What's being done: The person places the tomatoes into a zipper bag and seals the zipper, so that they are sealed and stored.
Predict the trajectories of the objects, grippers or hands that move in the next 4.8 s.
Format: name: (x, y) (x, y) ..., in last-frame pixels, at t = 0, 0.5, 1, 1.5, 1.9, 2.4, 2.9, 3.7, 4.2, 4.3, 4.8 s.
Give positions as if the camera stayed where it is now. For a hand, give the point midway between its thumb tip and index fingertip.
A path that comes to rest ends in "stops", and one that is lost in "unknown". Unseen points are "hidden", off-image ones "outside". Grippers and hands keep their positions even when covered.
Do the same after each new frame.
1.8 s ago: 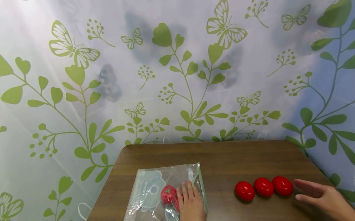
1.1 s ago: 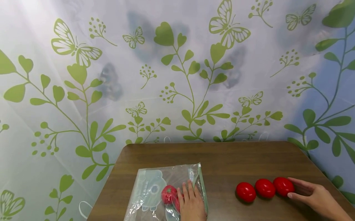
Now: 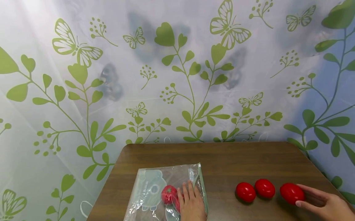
red tomato: (292, 193) (276, 193) (257, 193) (242, 195) (229, 196) (215, 197) (206, 200) hidden hidden hidden hidden
right hand: (300, 195) (283, 193) (265, 193) (249, 195) (236, 197) (221, 196) (211, 199) (201, 201) (201, 200) (200, 201) (197, 202)

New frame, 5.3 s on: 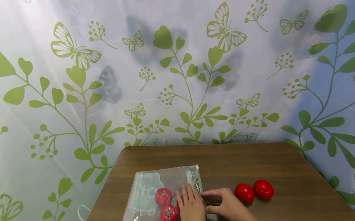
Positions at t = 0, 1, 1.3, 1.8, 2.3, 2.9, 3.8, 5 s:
right hand: (206, 202) (264, 206) (279, 205) (291, 201) (290, 197) (283, 193) (273, 187) (273, 190)

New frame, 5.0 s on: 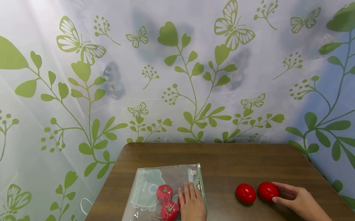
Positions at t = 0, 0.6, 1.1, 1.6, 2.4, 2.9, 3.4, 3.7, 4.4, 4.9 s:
red tomato: (268, 192) (268, 192) (262, 190) (247, 187) (228, 185) (216, 184) (206, 188) (202, 188) (199, 189) (191, 187)
right hand: (276, 191) (276, 191) (270, 188) (255, 187) (235, 184) (222, 183) (210, 186) (205, 188) (206, 189) (198, 188)

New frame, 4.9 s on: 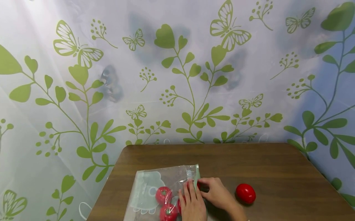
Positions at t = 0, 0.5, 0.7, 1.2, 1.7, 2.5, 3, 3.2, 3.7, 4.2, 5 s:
red tomato: (190, 188) (183, 190) stops
right hand: (198, 189) (193, 190) (194, 190) (207, 190) (226, 186) (261, 195) (268, 198) (265, 198) (259, 195) (254, 194) (250, 193)

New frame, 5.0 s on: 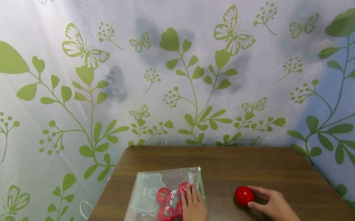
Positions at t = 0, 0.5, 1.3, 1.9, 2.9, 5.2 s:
red tomato: (245, 196) (226, 195) (202, 197) (200, 196) hidden (188, 199)
left hand: (204, 197) (204, 197) (205, 199) (205, 199) (200, 194) (194, 170)
right hand: (251, 197) (232, 196) (206, 197) (207, 197) (196, 196) unknown

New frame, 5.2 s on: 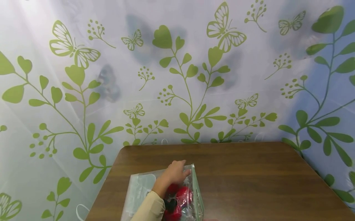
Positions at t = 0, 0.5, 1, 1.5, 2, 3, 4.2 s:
clear zipper bag: (163, 197) (163, 196) (178, 197) (190, 195) (201, 195) (201, 196) hidden
red tomato: (173, 212) (173, 212) (188, 211) (202, 209) (216, 206) (215, 201) hidden
red tomato: (173, 188) (173, 188) (176, 186) (185, 188) (193, 190) (193, 187) hidden
red tomato: (185, 196) (185, 196) (192, 193) (201, 188) (210, 187) (210, 187) hidden
red tomato with green stem: hidden hidden (167, 204) (180, 208) (192, 211) (193, 210) hidden
red tomato with green stem: hidden hidden (173, 218) (191, 219) (208, 217) (208, 217) hidden
left hand: (191, 167) (188, 167) (181, 170) (187, 161) (190, 160) (193, 162) unknown

